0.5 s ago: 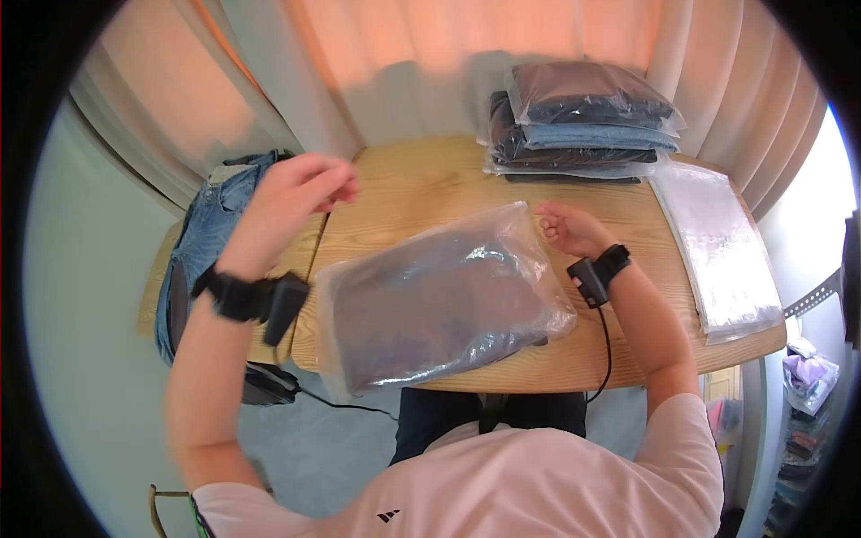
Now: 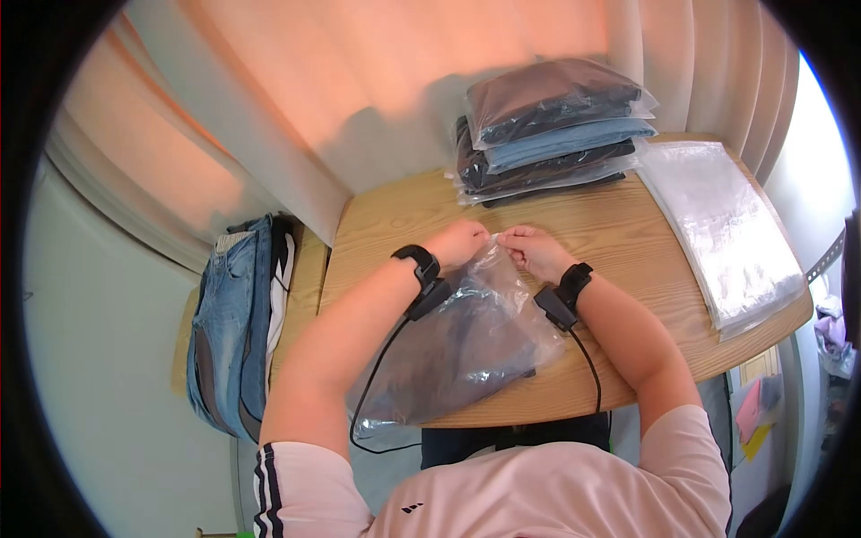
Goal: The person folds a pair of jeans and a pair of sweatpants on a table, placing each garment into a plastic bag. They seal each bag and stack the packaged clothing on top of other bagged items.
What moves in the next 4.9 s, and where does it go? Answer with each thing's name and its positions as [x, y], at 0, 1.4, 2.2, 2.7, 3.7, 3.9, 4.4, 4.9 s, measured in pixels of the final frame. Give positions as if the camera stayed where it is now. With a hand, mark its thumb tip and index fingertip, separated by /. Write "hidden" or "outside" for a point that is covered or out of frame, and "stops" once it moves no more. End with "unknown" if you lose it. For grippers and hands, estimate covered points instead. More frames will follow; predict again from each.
dark folded pants in a clear plastic bag: [451, 336] [416, 352] [390, 364] [366, 372] [360, 351] [405, 359] [413, 358] [369, 291]
left hand: [488, 240]/[485, 244] [315, 330]/[317, 337] [370, 440]/[360, 404] [337, 418]/[320, 388] [318, 376]/[323, 357] [348, 365]/[362, 364] [358, 399]/[356, 380] [290, 324]/[288, 278]
right hand: [501, 236]/[503, 241] [503, 238]/[502, 241] [505, 381]/[468, 355] [514, 360]/[499, 303] [497, 311]/[491, 289] [515, 301]/[510, 309] [531, 354]/[525, 329] [635, 261]/[613, 234]

